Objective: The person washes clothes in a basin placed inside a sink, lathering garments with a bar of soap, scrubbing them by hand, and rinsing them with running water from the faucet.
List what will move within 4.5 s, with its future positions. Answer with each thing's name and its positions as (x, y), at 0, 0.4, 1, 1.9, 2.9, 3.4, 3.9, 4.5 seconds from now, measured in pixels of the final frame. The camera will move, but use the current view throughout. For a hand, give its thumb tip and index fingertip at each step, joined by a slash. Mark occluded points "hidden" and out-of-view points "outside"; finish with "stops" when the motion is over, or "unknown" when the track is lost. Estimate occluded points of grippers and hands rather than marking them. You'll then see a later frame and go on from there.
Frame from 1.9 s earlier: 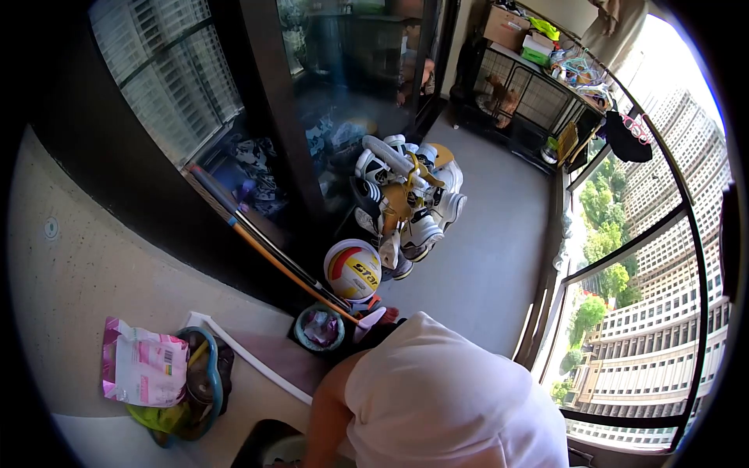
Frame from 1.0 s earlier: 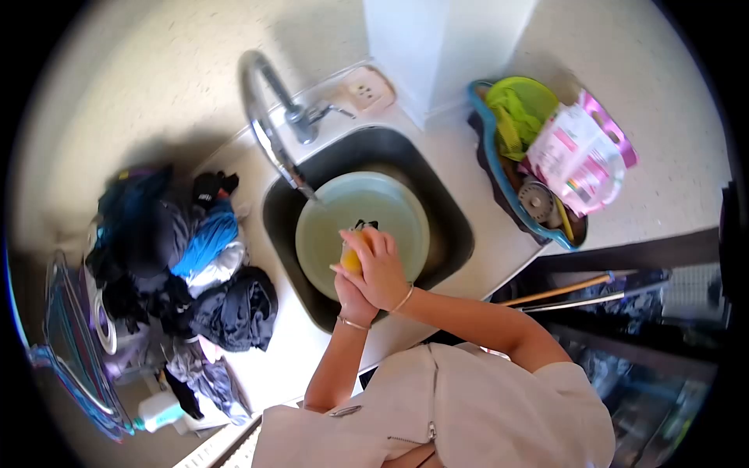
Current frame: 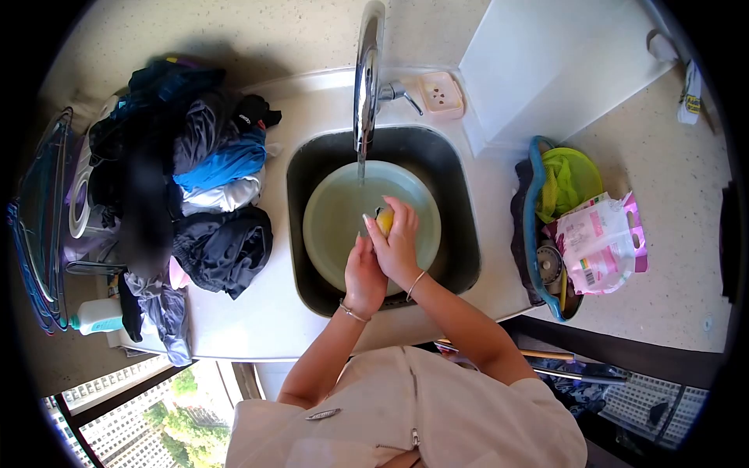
yellow bar of soap: (385, 221) (439, 146) (436, 106) (431, 134) (435, 92) stops
black and grey underwear: (376, 220) (383, 241) (348, 226) (387, 228) (372, 232) (371, 235) (349, 250) (360, 248)
left hand: (358, 237)/(383, 223) (364, 231)/(375, 225) (316, 223)/(330, 211) (378, 228)/(383, 219) (353, 216)/(364, 217) (348, 218)/(351, 228) (371, 233)/(388, 225) (377, 240)/(386, 242)
right hand: (368, 222)/(387, 200) (422, 140)/(441, 134) (413, 103)/(434, 92) (411, 125)/(427, 122) (384, 215)/(383, 220) (389, 213)/(393, 222) (367, 213)/(379, 227) (363, 223)/(375, 238)

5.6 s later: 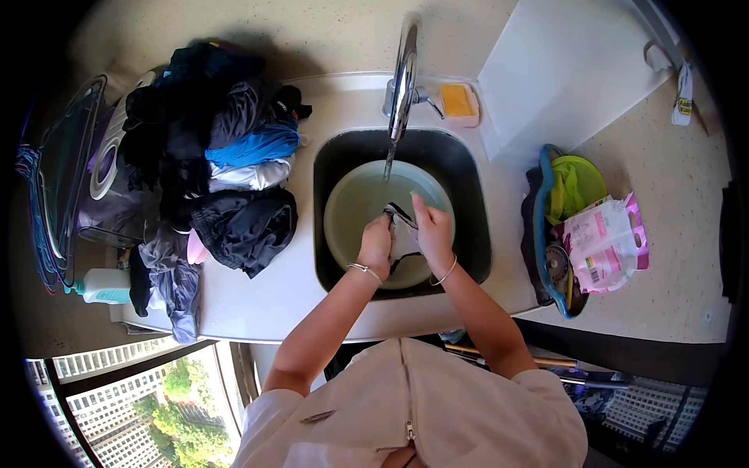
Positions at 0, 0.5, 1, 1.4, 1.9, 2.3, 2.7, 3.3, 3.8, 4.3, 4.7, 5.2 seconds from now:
black and grey underwear: (401, 234) (409, 235) (399, 244) (396, 222) (418, 223) (408, 220) (410, 221) (400, 230) (398, 217) (379, 224) (392, 230) (397, 228)
left hand: (388, 218)/(401, 221) (382, 197)/(393, 205) (384, 211)/(401, 214) (390, 203)/(403, 205) (403, 192)/(414, 188) (398, 190)/(406, 177) (387, 186)/(397, 181) (392, 198)/(405, 200) (392, 216)/(393, 215) (377, 217)/(394, 219) (376, 220)/(393, 223) (383, 227)/(400, 231)
right hand: (417, 198)/(420, 228) (423, 211)/(418, 221) (381, 199)/(392, 218) (382, 217)/(392, 236) (441, 197)/(431, 214) (429, 210)/(415, 218) (423, 205)/(429, 223) (405, 182)/(407, 208) (411, 197)/(411, 197) (369, 208)/(380, 220) (370, 229)/(372, 230) (383, 219)/(392, 235)

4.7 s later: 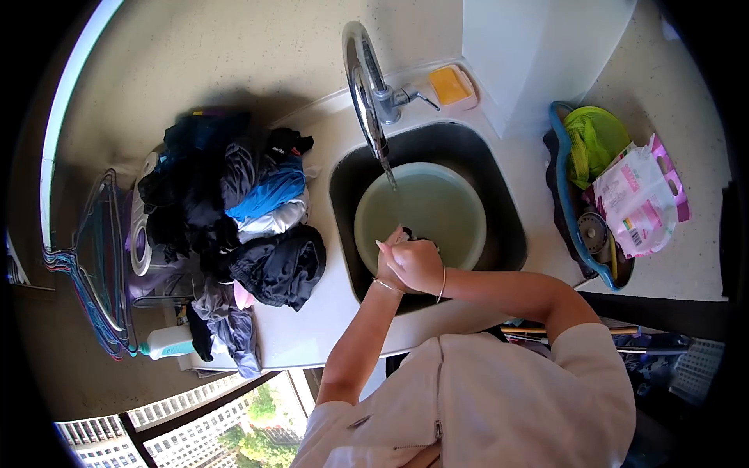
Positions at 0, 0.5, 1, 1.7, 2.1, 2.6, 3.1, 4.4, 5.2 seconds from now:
black and grey underwear: (414, 240) (419, 236) (414, 236) (419, 264) (421, 255) (410, 241) (417, 232) (395, 199) (388, 210)
left hand: (398, 233)/(415, 232) (407, 238)/(425, 237) (382, 224)/(394, 220) (397, 227)/(413, 231) (400, 221)/(416, 223) (393, 206)/(409, 223) (388, 202)/(404, 210) (366, 187)/(366, 179) (357, 196)/(357, 193)
right hand: (390, 246)/(394, 245) (399, 234)/(414, 246) (407, 228)/(422, 227) (390, 237)/(410, 250) (398, 221)/(412, 241) (406, 216)/(413, 236) (419, 184)/(427, 211) (407, 156)/(406, 163) (393, 196)/(394, 193)

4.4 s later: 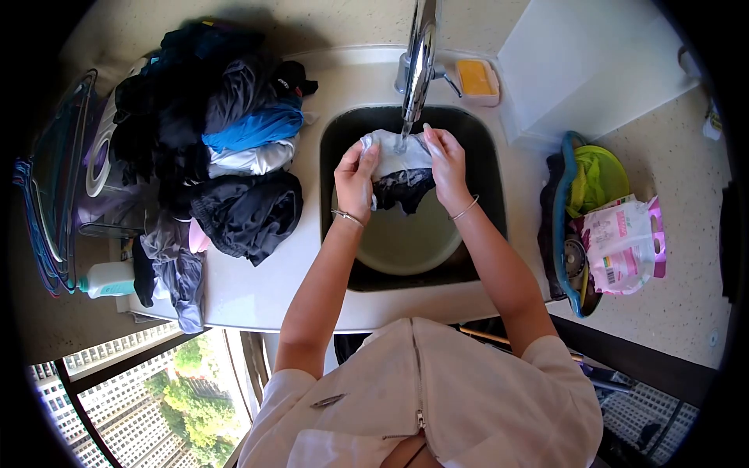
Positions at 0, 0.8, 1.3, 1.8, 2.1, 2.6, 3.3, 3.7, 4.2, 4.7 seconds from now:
black and grey underwear: (400, 170) (385, 179) (385, 196) (389, 208) (378, 217) (362, 222) (353, 208) (364, 205) (350, 210) (391, 205)
left hand: (374, 148)/(375, 139) (357, 155)/(358, 152) (375, 185)/(359, 177) (383, 204)/(374, 196) (372, 209)/(366, 200) (369, 219)/(347, 205) (358, 203)/(337, 197) (369, 202)/(345, 195) (344, 198)/(328, 190) (376, 181)/(375, 176)
right hand: (427, 130)/(422, 137) (394, 166)/(394, 164) (393, 182)/(391, 181) (411, 201)/(412, 193) (397, 217)/(396, 207) (388, 219)/(385, 213) (378, 196)/(377, 189) (386, 191)/(383, 182) (392, 151)/(393, 148) (399, 171)/(400, 181)

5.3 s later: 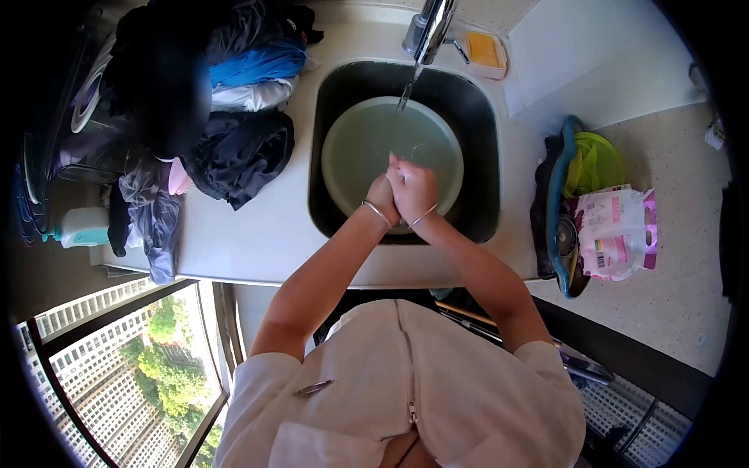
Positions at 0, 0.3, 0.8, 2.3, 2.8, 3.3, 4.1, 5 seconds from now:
black and grey underwear: (396, 187) (390, 192) (411, 180) (402, 174) (404, 164) (409, 167) (410, 177) (396, 166)
left hand: (398, 166)/(408, 173) (397, 160)/(411, 166) (388, 142)/(398, 142) (382, 159)/(389, 158) (390, 154)/(400, 155) (364, 171)/(361, 169) (385, 172)/(374, 170) (389, 138)/(398, 146)
right hand: (391, 160)/(398, 173) (386, 166)/(396, 181) (422, 138)/(418, 163) (399, 175)/(407, 163) (407, 136)/(415, 143) (427, 119)/(433, 116) (435, 84)/(445, 66) (402, 139)/(405, 144)

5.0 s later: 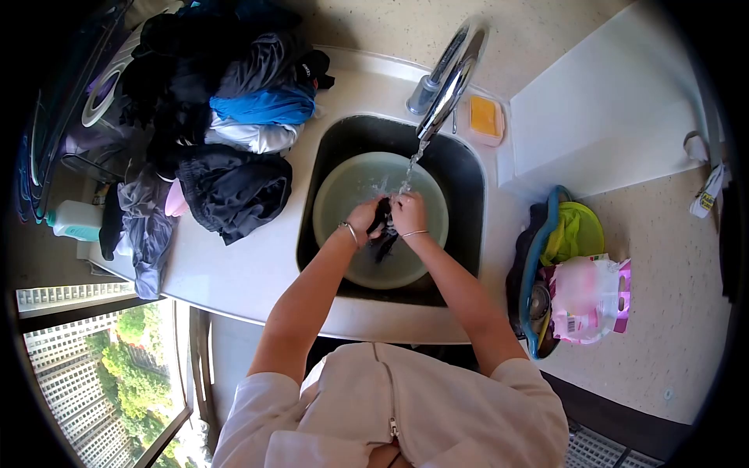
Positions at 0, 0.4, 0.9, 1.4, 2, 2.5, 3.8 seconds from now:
black and grey underwear: (384, 226) (382, 222) (389, 217) (390, 216) (367, 229) (365, 215) (370, 202)
left hand: (381, 196)/(389, 205) (406, 202)/(415, 194) (380, 182)/(381, 171) (375, 196)/(376, 185) (366, 219)/(380, 226) (361, 212)/(374, 214) (375, 175)/(392, 167)
right hand: (393, 199)/(396, 204) (421, 169)/(393, 173) (409, 195)/(403, 194) (411, 192)/(414, 188) (369, 217)/(373, 225) (347, 223)/(358, 234) (365, 209)/(360, 198)

